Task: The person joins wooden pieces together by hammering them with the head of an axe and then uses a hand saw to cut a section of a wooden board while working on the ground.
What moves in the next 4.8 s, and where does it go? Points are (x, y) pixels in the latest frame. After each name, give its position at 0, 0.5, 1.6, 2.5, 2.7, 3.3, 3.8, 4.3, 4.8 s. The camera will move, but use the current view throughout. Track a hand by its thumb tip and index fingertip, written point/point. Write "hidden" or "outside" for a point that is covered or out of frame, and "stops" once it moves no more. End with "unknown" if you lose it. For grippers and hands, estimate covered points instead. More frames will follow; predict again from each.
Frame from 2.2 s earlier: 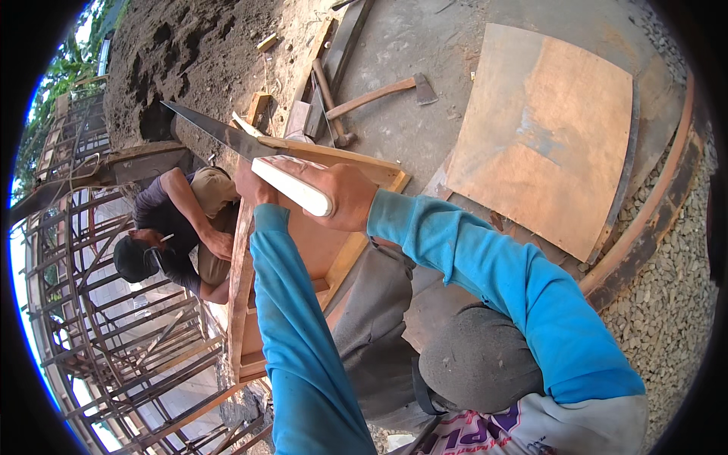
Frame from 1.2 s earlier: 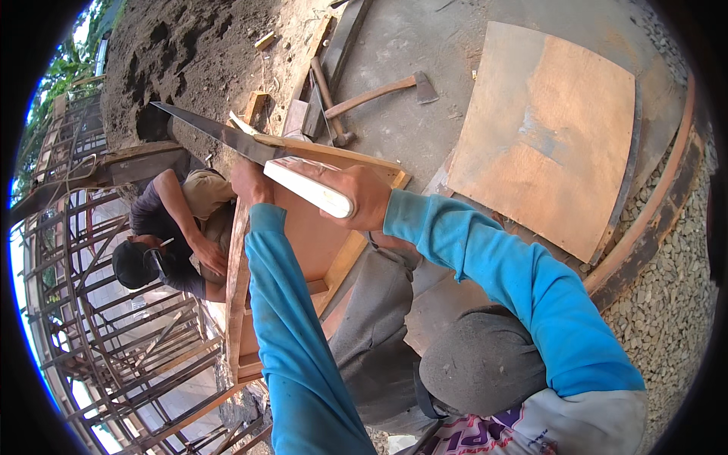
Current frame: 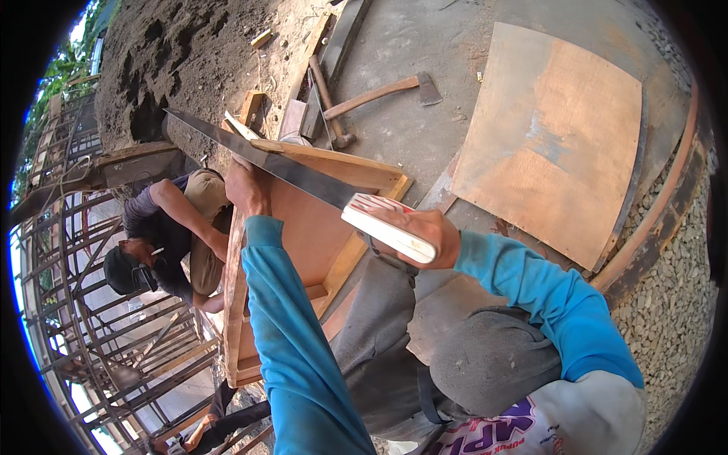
hand saw with white and red handle: (313, 183) (311, 179) (344, 200) (267, 164) (376, 218) (357, 201) (367, 209) (377, 217) (380, 217)
right hand: (395, 247)/(376, 209) (391, 248)/(373, 206) (425, 267)/(411, 231) (338, 232)/(316, 185) (450, 285)/(444, 250) (428, 263)/(414, 226) (440, 270)/(432, 238) (446, 275)/(441, 246) (454, 279)/(442, 248)

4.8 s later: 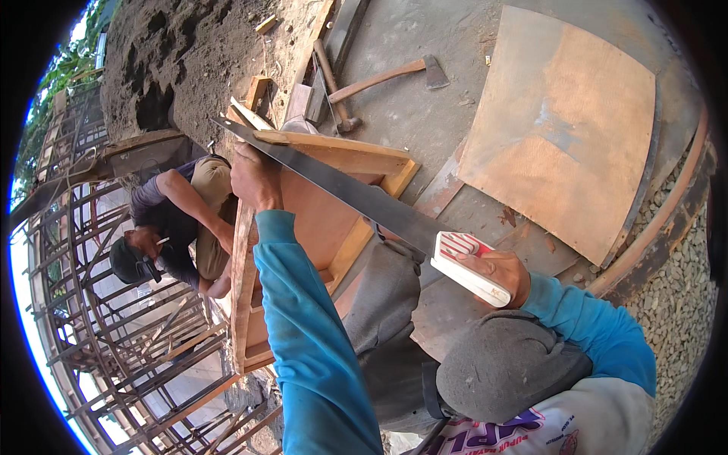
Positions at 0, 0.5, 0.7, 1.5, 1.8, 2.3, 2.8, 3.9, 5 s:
hand saw with white and red handle: (375, 205) (345, 196) (278, 159) (316, 180) (318, 172) (323, 176) (344, 187) (307, 171) (294, 171)
right hand: (453, 270)/(440, 237) (431, 268)/(415, 230) (366, 228)/(336, 182) (410, 253)/(389, 214) (417, 243)/(398, 204) (419, 248)/(400, 205) (426, 249)/(410, 213) (386, 237)/(362, 196) (371, 240)/(346, 194)

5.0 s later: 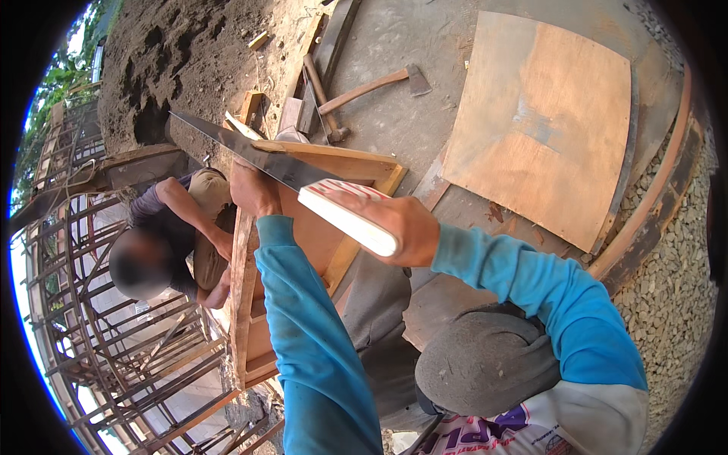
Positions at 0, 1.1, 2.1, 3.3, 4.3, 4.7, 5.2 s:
hand saw with white and red handle: (286, 169) (277, 162) (359, 199) (256, 149) (262, 152) (368, 204) (374, 208)
left hand: (255, 151)/(253, 157) (249, 157)/(246, 161) (240, 151)/(238, 160) (248, 156)/(242, 157) (254, 149)/(256, 154) (257, 153)/(242, 161) (252, 150)/(240, 160)
right hand: (359, 234)/(333, 188) (348, 226)/(321, 180) (432, 253)/(417, 222) (330, 219)/(302, 173) (330, 214)/(303, 166) (454, 272)/(442, 239) (463, 276)/(451, 244)

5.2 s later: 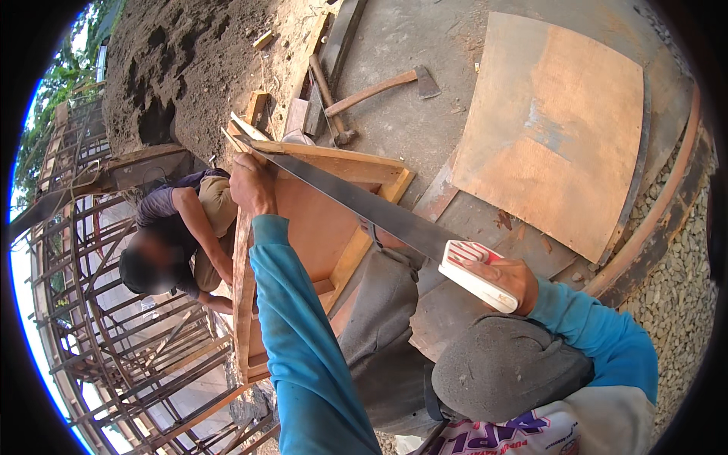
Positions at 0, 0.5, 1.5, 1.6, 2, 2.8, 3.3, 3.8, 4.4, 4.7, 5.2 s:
hand saw with white and red handle: (384, 215) (373, 208) (311, 181) (372, 209) (286, 166) (370, 204) (373, 204) (369, 209) (376, 209) (265, 162) (253, 158)
left hand: (261, 150)/(250, 160) (265, 154)/(248, 160) (254, 158)/(255, 164) (260, 155)/(253, 164) (257, 148)/(251, 150) (257, 163)/(244, 170) (252, 147)/(250, 160) (263, 154)/(251, 166) (262, 158)/(249, 164) (264, 163)/(263, 169) (271, 167)/(267, 172)
right hand: (471, 285)/(461, 255) (457, 276)/(450, 247) (391, 246)/(367, 205) (450, 270)/(439, 238) (355, 227)/(326, 180) (451, 270)/(442, 235) (453, 269)/(445, 237) (451, 278)/(441, 241) (460, 281)/(450, 246) (331, 221)/(305, 176) (317, 226)/(288, 175)

